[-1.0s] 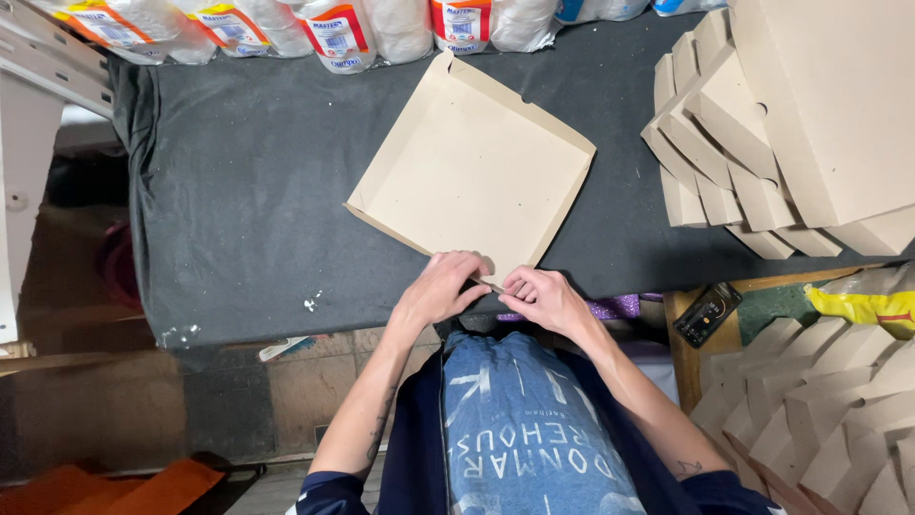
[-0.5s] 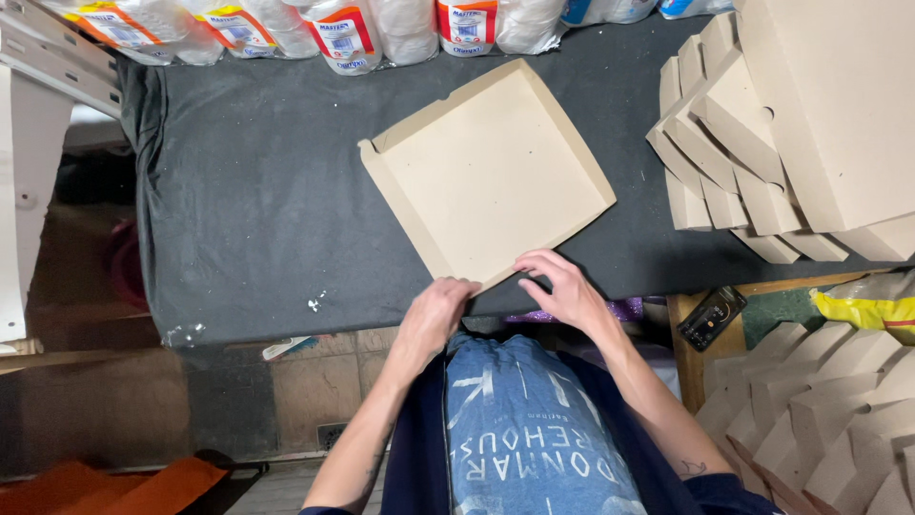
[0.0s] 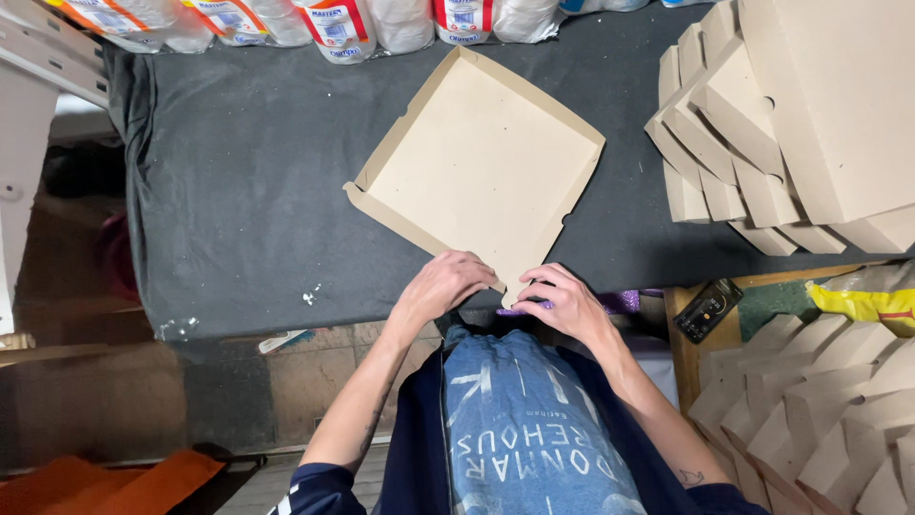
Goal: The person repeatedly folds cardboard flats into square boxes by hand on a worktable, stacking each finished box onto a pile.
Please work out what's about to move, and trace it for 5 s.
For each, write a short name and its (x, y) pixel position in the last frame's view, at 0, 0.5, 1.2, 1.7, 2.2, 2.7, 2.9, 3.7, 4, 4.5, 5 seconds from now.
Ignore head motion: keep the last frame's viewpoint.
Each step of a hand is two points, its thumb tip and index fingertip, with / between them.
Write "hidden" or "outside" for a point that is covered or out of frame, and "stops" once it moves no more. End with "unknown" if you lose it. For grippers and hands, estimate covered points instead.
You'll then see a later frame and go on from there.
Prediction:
square brown cardboard box: (478, 172) (480, 163) (488, 165) (485, 166) (485, 163) (499, 198) (509, 193) (578, 201) outside outside outside
left hand: (490, 286)/(495, 282) (494, 273)/(494, 271) (453, 302)/(481, 276) (497, 284)/(495, 277) (493, 281)/(502, 267) (510, 314)/(510, 313) (430, 322)/(438, 314) (390, 188)/(421, 162) (655, 77)/(645, 26) (878, 39)/(805, 23) (698, 120)/(672, 110)
right hand: (515, 305)/(520, 299) (501, 282)/(504, 272) (535, 257)/(523, 248) (507, 299)/(519, 296) (494, 287)/(504, 278) (591, 244)/(609, 224) (599, 223)/(620, 194) (750, 241)/(801, 203) outside outside outside

